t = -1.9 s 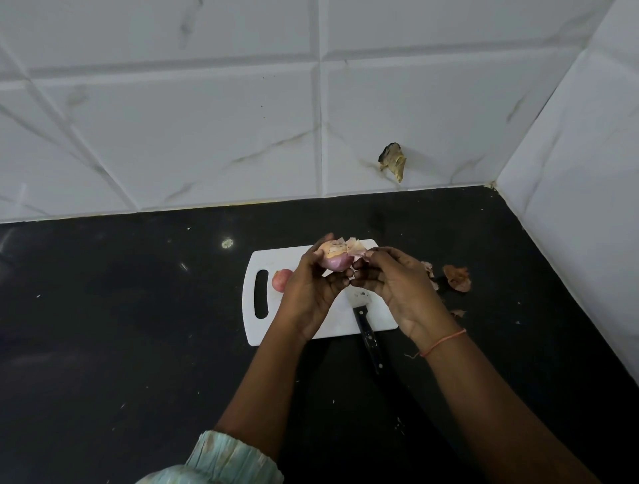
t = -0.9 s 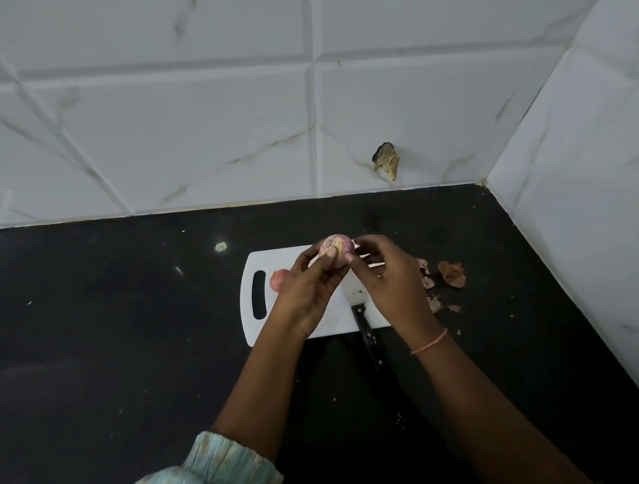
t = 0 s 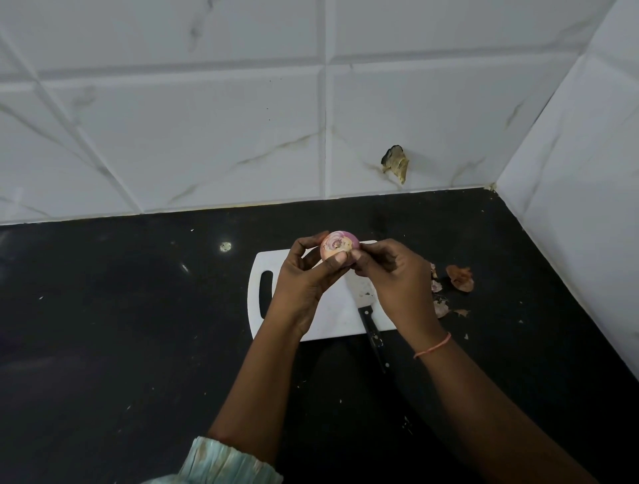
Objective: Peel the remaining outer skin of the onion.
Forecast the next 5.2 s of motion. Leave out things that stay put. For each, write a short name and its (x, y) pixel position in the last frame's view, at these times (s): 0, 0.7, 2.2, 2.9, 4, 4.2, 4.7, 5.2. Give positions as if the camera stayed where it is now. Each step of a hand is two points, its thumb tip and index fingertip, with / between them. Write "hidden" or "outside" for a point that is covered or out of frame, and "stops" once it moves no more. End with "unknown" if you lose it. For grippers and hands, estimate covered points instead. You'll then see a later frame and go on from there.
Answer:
purple onion: (339, 247) (342, 253) (351, 260) (350, 265) (351, 256) (351, 255) (348, 250) (348, 247)
left hand: (349, 257)/(332, 240) (344, 260)/(335, 243) (344, 251)/(350, 256) (350, 255)/(349, 260) (364, 268)/(349, 240) (363, 269)/(349, 241) (356, 263)/(340, 236) (354, 269)/(340, 232)
right hand: (357, 252)/(359, 245) (360, 249)/(364, 251) (353, 264)/(360, 240) (353, 261)/(356, 255) (415, 250)/(404, 245) (414, 271)/(413, 259) (363, 258)/(365, 243) (364, 253)/(368, 232)

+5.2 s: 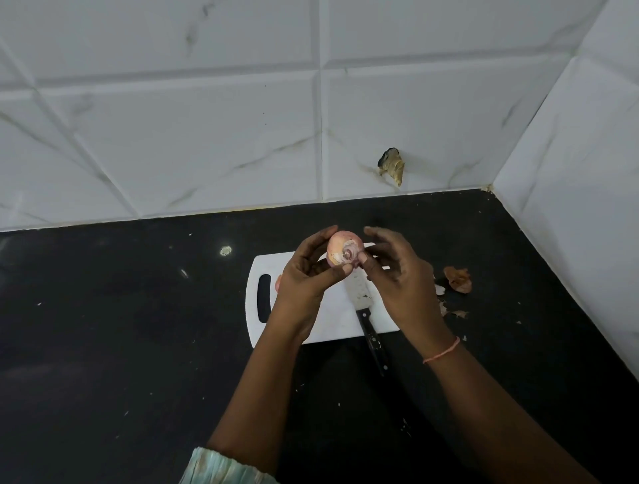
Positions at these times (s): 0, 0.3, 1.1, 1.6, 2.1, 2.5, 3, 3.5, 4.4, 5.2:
small pink onion skin piece: hidden hidden hidden hidden (357, 245) (376, 245) hidden hidden hidden hidden
left hand: (350, 271)/(336, 234) (352, 272)/(341, 236) (353, 254)/(348, 232) (334, 251)/(341, 242) (336, 244)/(364, 252) (335, 255)/(354, 246) (336, 255)/(340, 242) (333, 256)/(337, 238) (340, 259)/(332, 234) (336, 252)/(339, 236)
right hand: (360, 256)/(364, 234) (369, 251)/(368, 246) (364, 249)/(365, 239) (359, 254)/(362, 242) (365, 244)/(365, 237) (391, 244)/(390, 242) (409, 253)/(404, 242) (350, 260)/(351, 238) (362, 249)/(361, 239) (368, 244)/(368, 238)

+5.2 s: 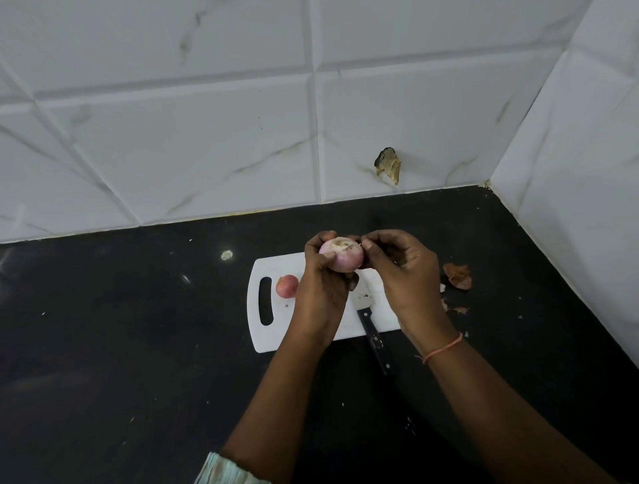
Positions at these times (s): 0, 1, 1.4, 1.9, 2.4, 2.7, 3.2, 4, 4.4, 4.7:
purple onion outer layer: hidden hidden hidden hidden (362, 258) (366, 259) (365, 251) (382, 256) (372, 264) (368, 262)
left hand: (334, 253)/(337, 237) (334, 233)/(362, 250) (328, 230)/(353, 248) (332, 234)/(343, 249) (329, 237)/(350, 258) (335, 232)/(345, 250) (342, 226)/(353, 251) (335, 242)/(342, 230) (337, 238)/(346, 239) (338, 225)/(342, 249)
right hand: (365, 243)/(365, 237) (357, 247)/(358, 234) (342, 265)/(346, 239) (354, 259)/(357, 244) (355, 257)/(350, 241) (358, 262)/(354, 241) (356, 250)/(344, 230) (363, 247)/(365, 234) (351, 256)/(358, 247) (342, 260)/(345, 236)

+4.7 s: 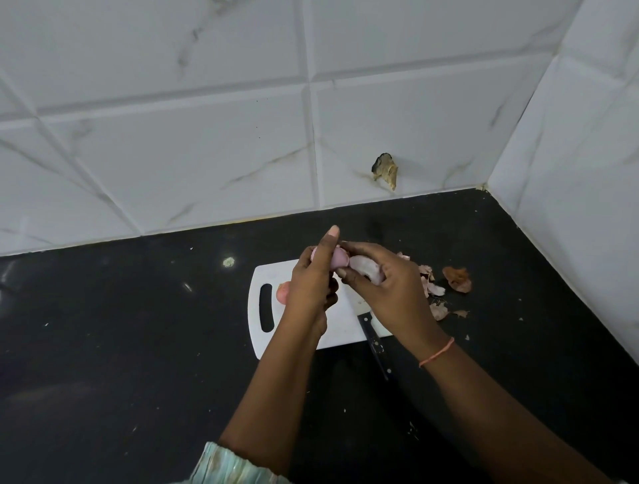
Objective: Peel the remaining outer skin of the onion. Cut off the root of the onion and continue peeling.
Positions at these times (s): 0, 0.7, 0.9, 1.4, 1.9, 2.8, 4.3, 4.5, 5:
purple onion: (332, 258) (338, 265) (341, 266) (341, 261) (339, 265) (338, 263) (336, 283) (331, 292) (323, 294)
black-handled kitchen knife: (364, 313) (364, 313) (364, 313) (364, 313) (364, 313) (364, 313) (374, 287) (359, 287) (345, 288)
purple onion outer layer: (365, 267) (377, 266) (378, 266) (383, 254) (410, 269) hidden hidden hidden hidden
left hand: (336, 231)/(340, 254) (330, 241)/(347, 266) (329, 237)/(344, 260) (332, 252)/(352, 247) (324, 237)/(354, 256) (330, 254)/(350, 255) (318, 271)/(348, 283) (317, 273)/(345, 289) (311, 279)/(337, 286)
right hand: (340, 266)/(342, 242) (353, 260)/(350, 251) (354, 258)/(355, 252) (368, 243)/(370, 241) (405, 273)/(407, 260) (348, 266)/(352, 264) (380, 296)/(376, 311) (366, 297)/(369, 316) (350, 293)/(356, 317)

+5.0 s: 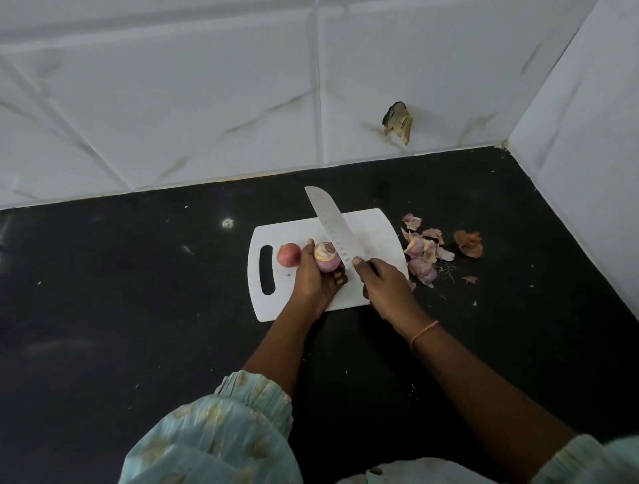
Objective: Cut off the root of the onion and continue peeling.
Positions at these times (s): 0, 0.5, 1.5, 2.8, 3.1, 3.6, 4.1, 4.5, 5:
purple onion: (326, 256) (340, 252) stops
black-handled kitchen knife: (350, 251) (369, 251) (370, 251) (359, 244) (361, 245) (359, 247) (352, 241) (367, 243) (370, 250)
left hand: (314, 241)/(342, 249) (324, 236)/(352, 248) (340, 257)/(331, 232) (354, 260)/(335, 236) (352, 258)/(335, 234) (351, 257)/(337, 236) (350, 259)/(337, 240) stops
right hand: (356, 257)/(361, 281) (371, 256)/(376, 280) (373, 254)/(383, 274) (364, 247)/(376, 263) (363, 247)/(372, 271) (361, 247)/(369, 274) (356, 246)/(365, 265) (362, 251)/(376, 261) (371, 260)/(379, 247)

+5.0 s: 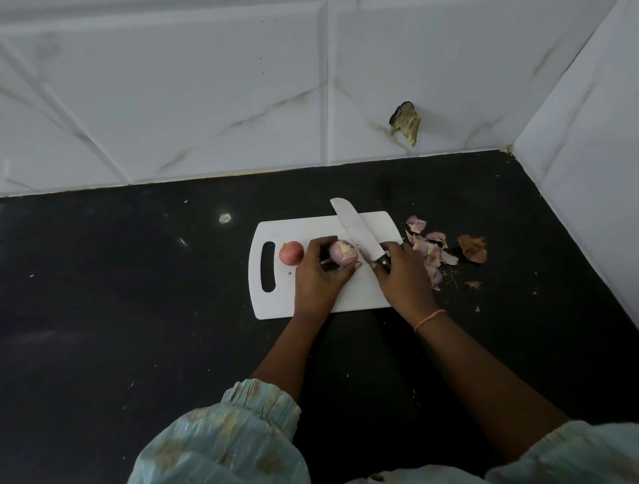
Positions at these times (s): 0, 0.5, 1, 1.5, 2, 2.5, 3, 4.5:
black-handled kitchen knife: (374, 252) (350, 227) stops
left hand: (357, 264)/(336, 241) (354, 261)/(332, 248) (342, 249)/(331, 229) (325, 246)/(335, 241) (323, 248)/(334, 244) (323, 251)/(335, 247) (322, 247)/(333, 242) (313, 238)/(328, 251)
right hand: (374, 263)/(383, 249) (350, 249)/(354, 251) (418, 226)/(412, 223) (340, 253)/(342, 248) (346, 250)/(347, 248) (364, 241)/(366, 242) (341, 261)/(346, 245) (346, 252)/(344, 249)

